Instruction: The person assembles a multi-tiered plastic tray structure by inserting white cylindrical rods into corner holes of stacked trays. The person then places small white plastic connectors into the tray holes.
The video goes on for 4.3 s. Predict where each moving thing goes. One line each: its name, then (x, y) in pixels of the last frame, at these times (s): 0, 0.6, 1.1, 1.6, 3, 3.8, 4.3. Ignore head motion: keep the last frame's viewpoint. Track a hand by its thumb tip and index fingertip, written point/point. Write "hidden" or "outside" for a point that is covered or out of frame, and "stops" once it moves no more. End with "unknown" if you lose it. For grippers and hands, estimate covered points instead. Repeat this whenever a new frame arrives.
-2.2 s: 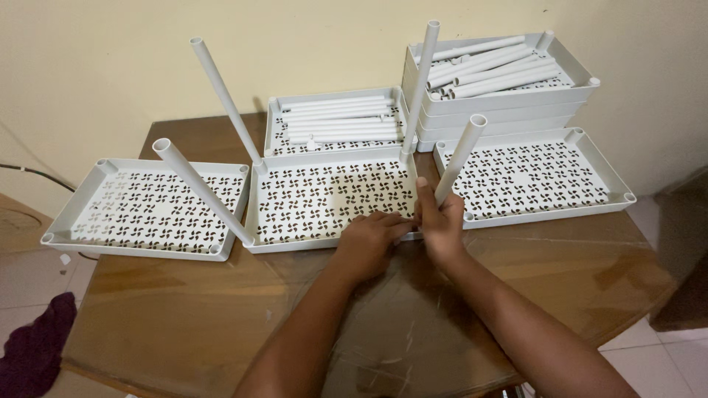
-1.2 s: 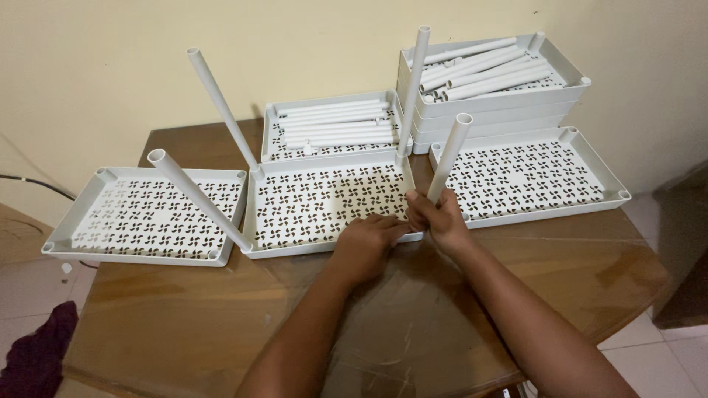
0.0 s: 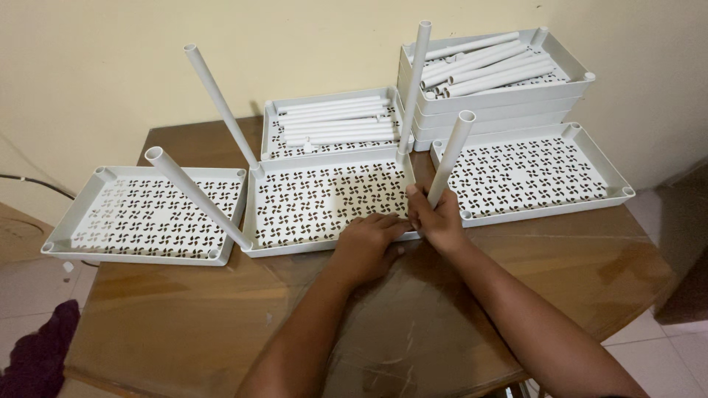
white perforated tray with upright rods: (330, 205) (330, 204) (328, 205) (330, 205) (345, 206) (354, 204) (342, 206)
white plastic rod: (445, 169) (440, 171) (440, 171) (440, 171) (465, 163) stops
left hand: (402, 253)/(407, 226) (400, 254)/(410, 225) (397, 256)/(407, 225) (399, 255)/(406, 225) (369, 212)/(363, 206) (373, 214)/(359, 198) (374, 242)/(375, 230)
right hand: (411, 188)/(414, 211) (441, 197)/(424, 195) (428, 176)/(431, 176) (436, 196)/(444, 173) (438, 180)/(437, 201) (461, 205)/(474, 204) (387, 219)/(392, 220)

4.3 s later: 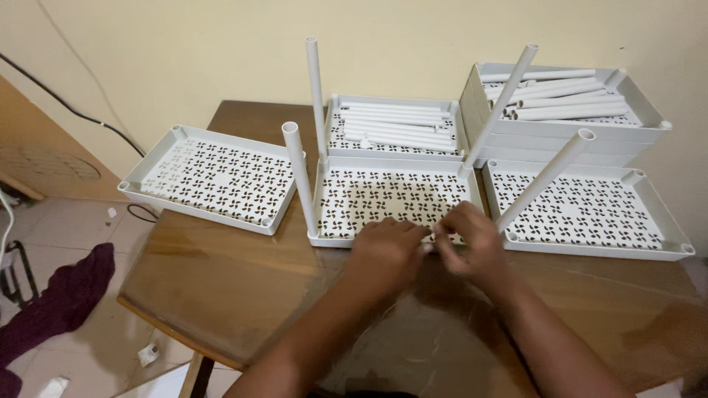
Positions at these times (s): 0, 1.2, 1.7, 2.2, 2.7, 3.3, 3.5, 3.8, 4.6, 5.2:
white perforated tray with upright rods: (396, 206) (400, 209) (400, 201) (350, 132) (259, 109) (251, 121) stops
white perforated tray: (217, 179) (217, 179) (217, 179) (224, 177) (207, 197) (203, 201) (201, 203) (201, 205) (279, 215) (376, 214)
white plastic rod: (539, 186) (541, 193) (570, 179) (487, 125) (340, 66) (311, 79) (320, 89) (318, 86) (302, 84) (302, 84)
left hand: (421, 247)/(423, 236) (389, 258)/(398, 232) (307, 256)/(313, 243) (247, 212)/(250, 206) (260, 248)/(246, 244) (263, 252)/(243, 253) (261, 254)/(243, 254) (263, 254)/(246, 250) (319, 264)/(321, 253) (337, 212)/(335, 190)
right hand: (437, 227)/(441, 230) (408, 258)/(407, 249) (412, 246)/(409, 237) (368, 184)/(357, 166) (268, 146)/(266, 138) (256, 153)/(255, 144) (259, 156)/(255, 148) (257, 151)/(258, 148) (337, 212)/(338, 199) (420, 202)/(422, 193)

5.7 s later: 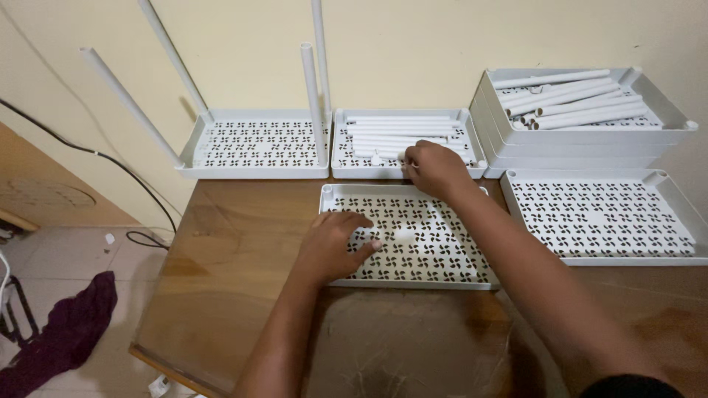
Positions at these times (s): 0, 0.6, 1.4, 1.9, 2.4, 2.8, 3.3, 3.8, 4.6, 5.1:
white perforated tray: (404, 237) (403, 236) (398, 237) (418, 246) (428, 264) (428, 263) (430, 268) stops
white plastic rod: hidden hidden (395, 111) (364, 128) (368, 144) (365, 148) (348, 155) stops
left hand: (379, 244)/(368, 224) (373, 248)/(368, 231) (364, 229)/(354, 205) (339, 234)/(331, 192) (350, 250)/(340, 206) (348, 248)/(341, 206) (348, 248)/(343, 209) (346, 241)/(342, 204) stops
right hand: (407, 167)/(410, 165) (405, 161)/(402, 150) (403, 121)/(406, 113) (367, 135)/(361, 125) (358, 145)/(353, 165) (348, 149)/(355, 177) (327, 162)/(347, 187) (326, 159)/(337, 184) (323, 130)/(335, 163) (324, 137)/(346, 161)

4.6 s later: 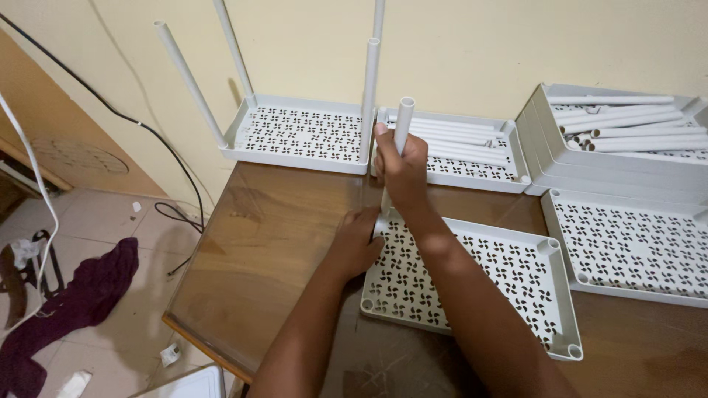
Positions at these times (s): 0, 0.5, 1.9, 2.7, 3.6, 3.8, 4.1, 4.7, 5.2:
left hand: (379, 239)/(379, 208) (379, 239)/(379, 207) (380, 242)/(379, 208) (380, 244)/(380, 209) (400, 216)/(394, 189) (399, 220)/(391, 194) (395, 224)/(390, 198) (385, 225)/(391, 205) (387, 227)/(393, 205)
right hand: (380, 127)/(387, 162) (382, 134)/(399, 162) (382, 154)/(388, 187) (379, 158)/(392, 190) (376, 178)/(380, 183) (384, 161)/(377, 179) (381, 158)/(379, 190) (378, 160)/(389, 189) (376, 167)/(396, 189)

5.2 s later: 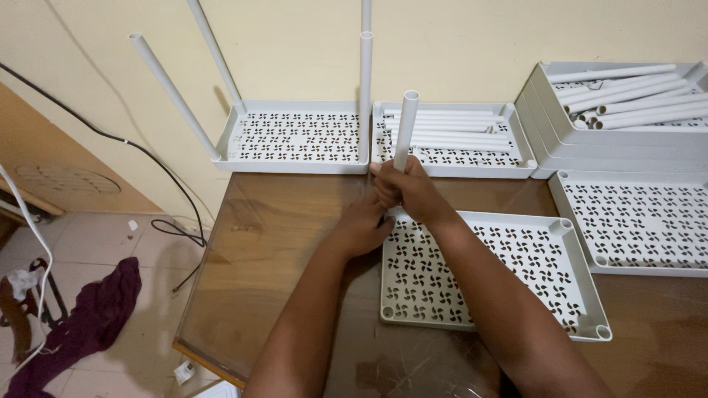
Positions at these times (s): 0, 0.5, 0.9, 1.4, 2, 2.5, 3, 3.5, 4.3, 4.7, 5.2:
right hand: (377, 164)/(400, 185) (380, 162)/(397, 182) (384, 159)/(380, 186) (381, 161)/(382, 189) (376, 165)/(390, 194) (375, 173)/(397, 195) (375, 176)/(395, 194) (378, 167)/(378, 185) (380, 163)/(381, 193) (375, 170)/(388, 200) (374, 176)/(395, 196)

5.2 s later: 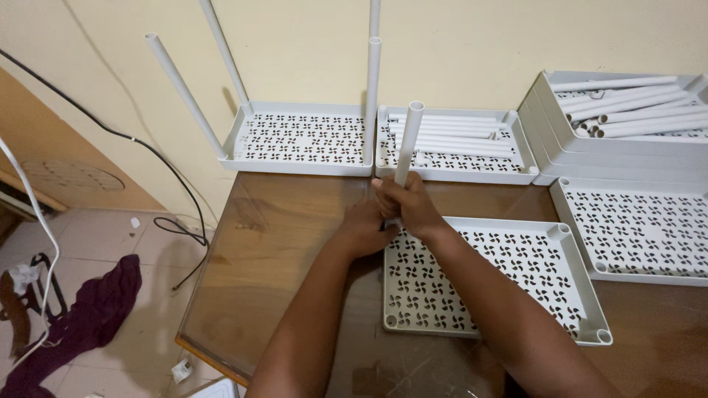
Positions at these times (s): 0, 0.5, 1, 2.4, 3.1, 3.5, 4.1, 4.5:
white perforated tray: (487, 279) (488, 277) (489, 276) (478, 262) stops
white plastic rod: (404, 161) (404, 161) (403, 164) (391, 155) stops
small white plastic connector: hidden hidden hidden (421, 156) (451, 191) (480, 231) (501, 230) (483, 240)
left hand: (394, 232)/(398, 217) (393, 232)/(396, 218) (396, 232)/(396, 213) (396, 201)/(380, 163) (453, 224)/(443, 188) (482, 243)/(494, 216) (495, 245)/(500, 212) (483, 254)/(487, 226)
right hand: (378, 180)/(399, 200) (378, 187)/(400, 201) (404, 173)/(390, 195) (421, 160)/(427, 155) (451, 196)/(448, 194) (478, 233)/(475, 226) (517, 239)/(517, 235) (495, 246)/(493, 245)

